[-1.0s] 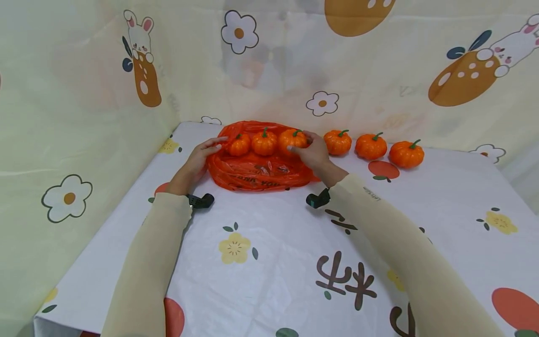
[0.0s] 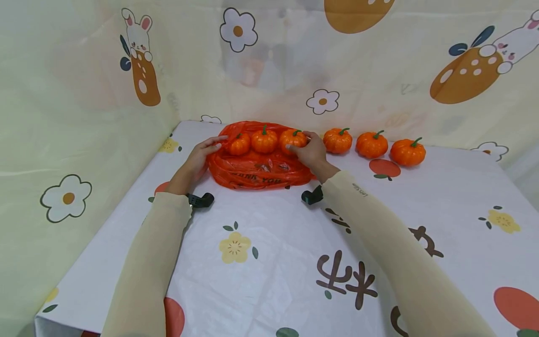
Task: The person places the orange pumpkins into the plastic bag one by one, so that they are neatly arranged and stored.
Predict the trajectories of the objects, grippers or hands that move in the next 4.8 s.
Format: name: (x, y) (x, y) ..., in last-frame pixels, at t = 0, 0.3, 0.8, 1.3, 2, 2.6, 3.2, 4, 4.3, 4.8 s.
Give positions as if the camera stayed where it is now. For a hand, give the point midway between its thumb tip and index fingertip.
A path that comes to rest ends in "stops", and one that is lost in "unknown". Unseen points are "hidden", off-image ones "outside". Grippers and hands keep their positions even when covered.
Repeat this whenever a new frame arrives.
right hand: (305, 141) (304, 141) (304, 141) (304, 140) (340, 137) (351, 141) stops

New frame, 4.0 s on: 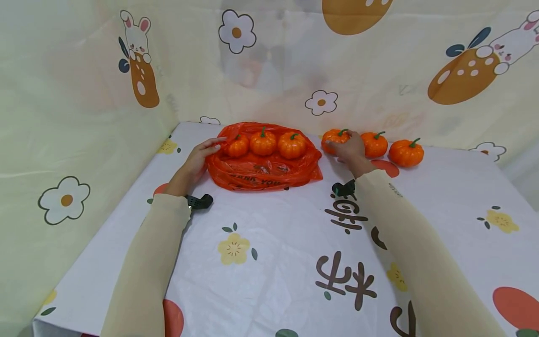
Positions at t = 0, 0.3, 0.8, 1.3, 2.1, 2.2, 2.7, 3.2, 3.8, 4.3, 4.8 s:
small orange pumpkin: (336, 141) (336, 142) (336, 141) (337, 140) (336, 141) (335, 141) (335, 140) (332, 141) (326, 143) (323, 144) (320, 145)
right hand: (346, 139) (346, 139) (346, 139) (348, 137) (347, 138) (346, 138) (345, 136) (343, 137) (338, 140) (334, 141) (331, 142)

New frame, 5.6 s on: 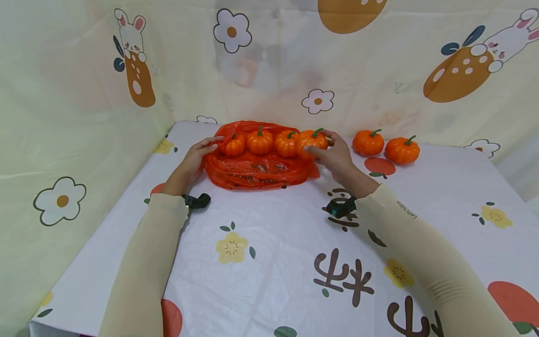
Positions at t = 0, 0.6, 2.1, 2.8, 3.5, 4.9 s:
small orange pumpkin: (312, 144) (305, 144) (286, 152) (279, 154) (270, 157) (250, 157)
right hand: (322, 141) (317, 141) (298, 149) (291, 151) (280, 151) (262, 155)

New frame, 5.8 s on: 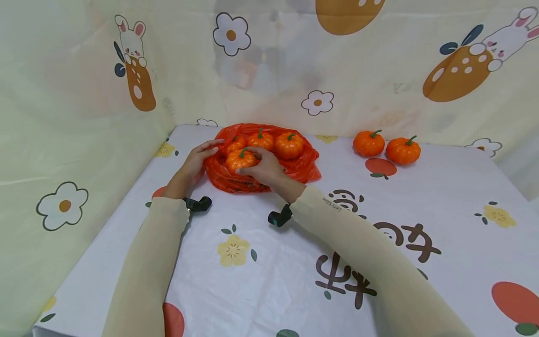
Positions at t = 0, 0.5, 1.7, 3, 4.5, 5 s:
small orange pumpkin: (241, 162) (235, 165) (226, 167) stops
right hand: (252, 160) (246, 162) (238, 164) (268, 156) (378, 137) (380, 138)

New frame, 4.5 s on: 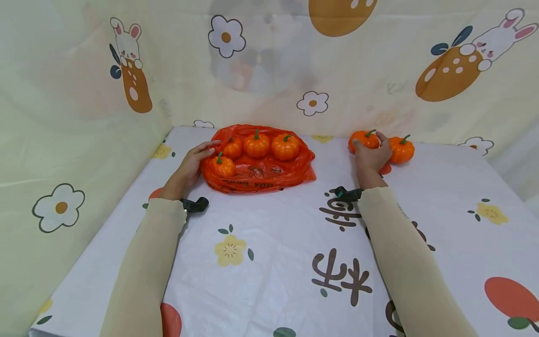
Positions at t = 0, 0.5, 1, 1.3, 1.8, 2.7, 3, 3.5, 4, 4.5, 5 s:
small orange pumpkin: (364, 142) (364, 143) (363, 143) (362, 143) (361, 141) (359, 140) (356, 140) (356, 145) (350, 146) (346, 148) (341, 150)
right hand: (373, 136) (375, 138) (373, 140) (373, 140) (372, 138) (369, 137) (369, 137) (368, 141) (363, 145) (359, 147) (354, 149)

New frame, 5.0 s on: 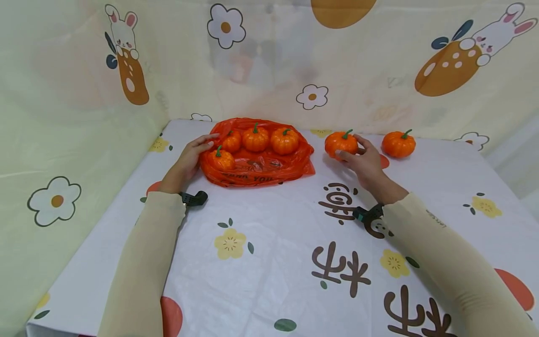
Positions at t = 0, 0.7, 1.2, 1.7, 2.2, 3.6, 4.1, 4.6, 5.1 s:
small orange pumpkin: (341, 145) (338, 146) (333, 146) (327, 150) (324, 149) (305, 154) (298, 152) (291, 149) (279, 148)
right hand: (353, 143) (351, 144) (345, 145) (340, 148) (335, 146) (317, 152) (310, 149) (303, 147) (291, 147)

